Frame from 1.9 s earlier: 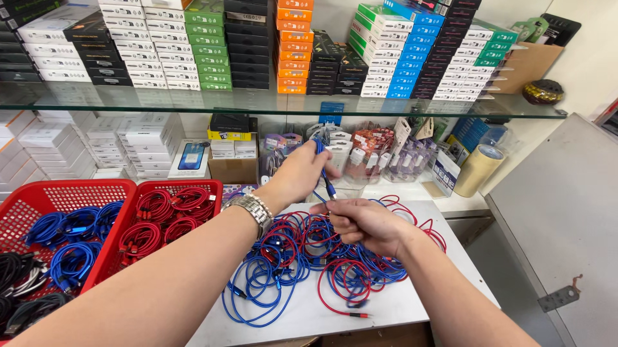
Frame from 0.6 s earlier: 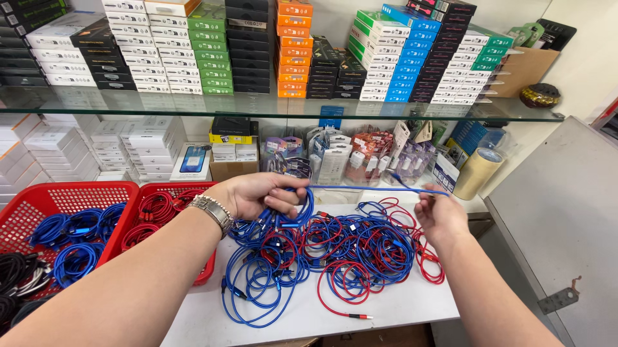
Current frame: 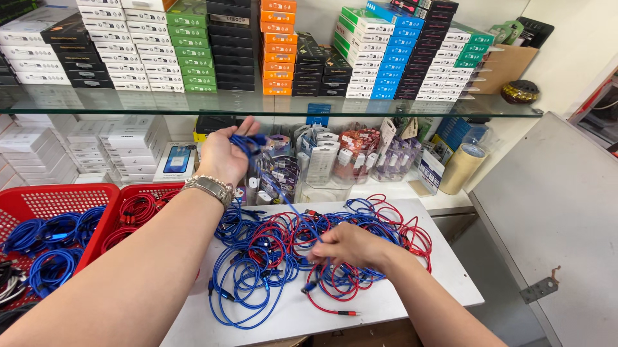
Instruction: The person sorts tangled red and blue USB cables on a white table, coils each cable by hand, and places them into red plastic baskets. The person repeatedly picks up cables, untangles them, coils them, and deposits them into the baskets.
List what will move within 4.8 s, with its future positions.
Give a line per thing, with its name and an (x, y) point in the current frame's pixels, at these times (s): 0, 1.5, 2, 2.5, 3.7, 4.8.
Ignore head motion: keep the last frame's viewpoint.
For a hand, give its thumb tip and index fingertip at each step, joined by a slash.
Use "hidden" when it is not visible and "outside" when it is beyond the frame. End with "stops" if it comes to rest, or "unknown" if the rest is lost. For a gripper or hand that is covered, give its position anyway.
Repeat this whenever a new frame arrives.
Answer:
blue USB cable: (249, 147) (302, 198) (321, 189) (321, 182) (201, 202) outside
left hand: (230, 127)/(238, 123) (312, 167)/(313, 192) (315, 181)/(318, 188) (319, 176)/(324, 185) (188, 191)/(189, 190) outside
right hand: (310, 253)/(309, 261) (319, 185)/(316, 179) (337, 192)/(334, 185) (327, 183)/(327, 175) (217, 197)/(214, 194) (13, 205)/(10, 199)

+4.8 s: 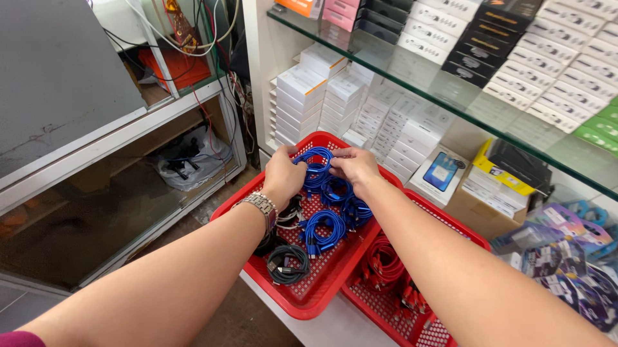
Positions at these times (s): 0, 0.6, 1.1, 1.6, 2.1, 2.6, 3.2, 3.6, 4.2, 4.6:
blue USB cable: (315, 162) (318, 167) (320, 182) stops
red USB cable: outside outside outside outside outside outside outside outside outside (595, 342)
left hand: (302, 164)/(296, 153) (309, 174)/(303, 162) (420, 211)/(415, 198) outside outside outside outside outside outside outside
right hand: (333, 160)/(332, 153) (330, 164)/(332, 157) (424, 201)/(417, 199) outside outside outside outside outside outside outside

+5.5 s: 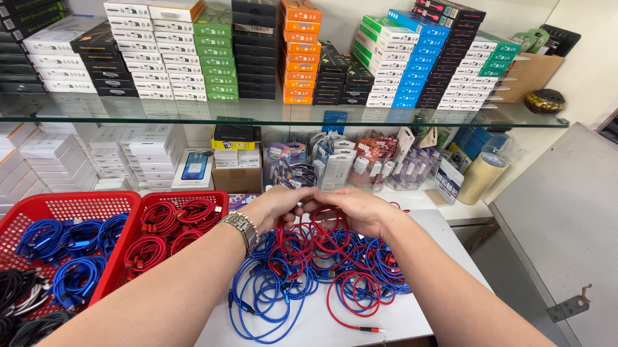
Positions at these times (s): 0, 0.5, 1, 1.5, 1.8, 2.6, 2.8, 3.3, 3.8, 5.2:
red USB cable: (314, 224) (312, 199) (320, 192) (319, 192) (319, 189) (310, 189) (321, 187) (318, 178) (306, 176) (327, 194)
left hand: (316, 187)/(310, 205) (308, 194)/(308, 203) (314, 191)/(309, 200) (316, 187)/(315, 195) (310, 181)/(312, 188) (300, 181)/(292, 184) (324, 184)/(320, 182) (302, 180)/(304, 184) (298, 166)/(304, 170) (336, 171)/(340, 190)
right hand: (317, 195)/(307, 208) (335, 192)/(338, 200) (331, 185)/(325, 190) (334, 189)/(332, 193) (359, 186)/(359, 185) (347, 179)/(351, 175) (332, 185)/(338, 183) (333, 191)/(331, 198) (408, 251)/(418, 250) (338, 215)/(332, 208)

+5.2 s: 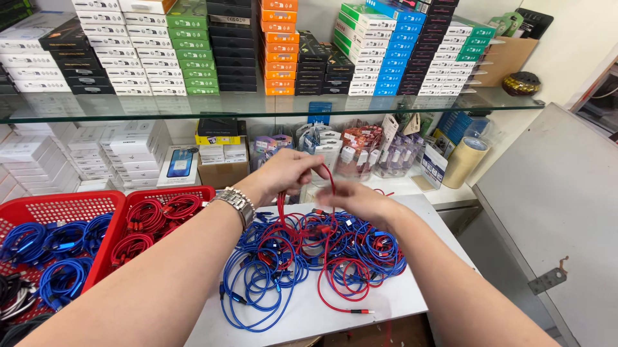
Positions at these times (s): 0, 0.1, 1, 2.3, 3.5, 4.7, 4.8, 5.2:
red USB cable: (314, 183) (310, 173) (320, 151) (313, 174) (303, 174) (302, 174) (302, 166) (288, 177)
left hand: (319, 158)/(324, 177) (307, 154)/(313, 172) (304, 136)/(316, 142) (307, 176)/(317, 194) (301, 157)/(307, 175) (301, 149)/(309, 161) (298, 138)/(309, 144) (296, 182)/(290, 186)
right hand: (324, 202)/(318, 196) (334, 223)/(332, 231) (373, 172)/(366, 177) (353, 145)/(346, 156) (355, 159)/(348, 166) (330, 173)/(324, 181) (320, 183)/(309, 187) (288, 205)/(288, 214)

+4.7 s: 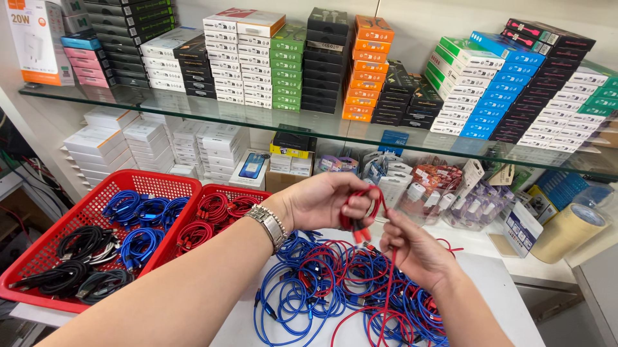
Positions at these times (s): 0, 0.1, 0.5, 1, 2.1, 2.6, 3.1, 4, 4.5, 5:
red USB cable: (362, 207) (363, 199) (347, 206) (361, 208) (360, 207) (351, 191) (352, 240) (388, 233) (374, 235) (333, 229)
left hand: (367, 183)/(373, 196) (365, 172)/(376, 180) (354, 213)/(347, 214) (369, 181)/(359, 198) (364, 174)/(359, 194) (362, 189)/(354, 203) (380, 208)/(367, 235) (388, 231)/(386, 221) (372, 224)/(360, 219) (317, 224)/(316, 220)
right hand: (391, 211)/(383, 219) (378, 220)/(366, 221) (341, 234)/(339, 243) (403, 208)/(397, 215) (397, 220)/(391, 224) (340, 229)/(329, 225) (368, 227)/(381, 216) (395, 231)/(395, 233) (389, 240)/(385, 239) (352, 230)/(344, 230)

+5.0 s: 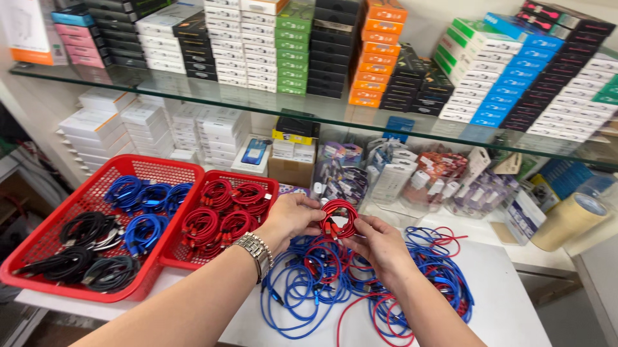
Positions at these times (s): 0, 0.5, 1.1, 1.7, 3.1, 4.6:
red USB cable: (339, 218) (246, 214) (191, 214) (202, 218) stops
tangle of red and blue cables: (361, 280) (361, 280) (361, 280) (361, 280) (363, 268) (367, 265)
left hand: (323, 213)/(322, 209) (230, 213)/(229, 209) (173, 217)/(168, 208) (195, 205)/(191, 198) (311, 288)/(292, 265) (366, 298)/(361, 286)
right hand: (359, 220)/(350, 219) (266, 213)/(261, 210) (207, 216)/(210, 203) (217, 214)/(224, 197) (376, 229)/(376, 212) (421, 264)/(427, 254)

